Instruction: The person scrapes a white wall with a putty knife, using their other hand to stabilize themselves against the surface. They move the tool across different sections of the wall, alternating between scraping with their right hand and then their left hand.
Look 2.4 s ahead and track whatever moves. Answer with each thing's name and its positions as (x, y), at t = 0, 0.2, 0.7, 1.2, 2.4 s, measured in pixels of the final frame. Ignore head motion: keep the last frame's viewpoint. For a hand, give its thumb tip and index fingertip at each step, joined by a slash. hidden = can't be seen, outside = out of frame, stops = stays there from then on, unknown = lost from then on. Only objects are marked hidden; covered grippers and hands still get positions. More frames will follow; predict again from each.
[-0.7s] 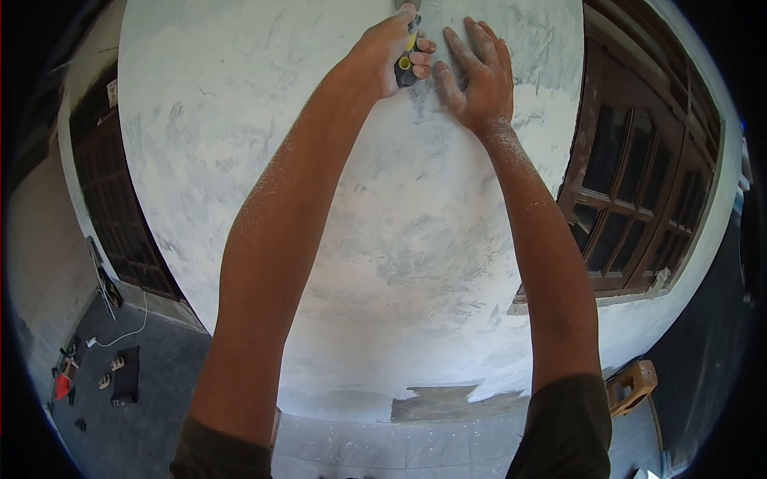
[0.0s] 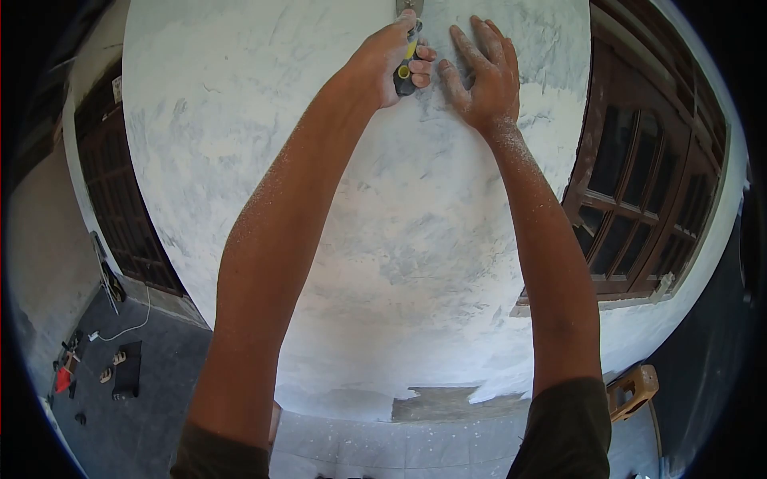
putty knife with black and yellow handle: (411, 36) (408, 81) (416, 43) stops
left hand: (409, 14)/(418, 46) (408, 45)/(418, 75) (413, 24)/(424, 52) (411, 21)/(421, 49) (380, 33)/(394, 56)
right hand: (445, 62)/(451, 27) (445, 63)/(451, 28) (446, 63)/(450, 28) (446, 63)/(452, 28) (397, 61)/(425, 35)

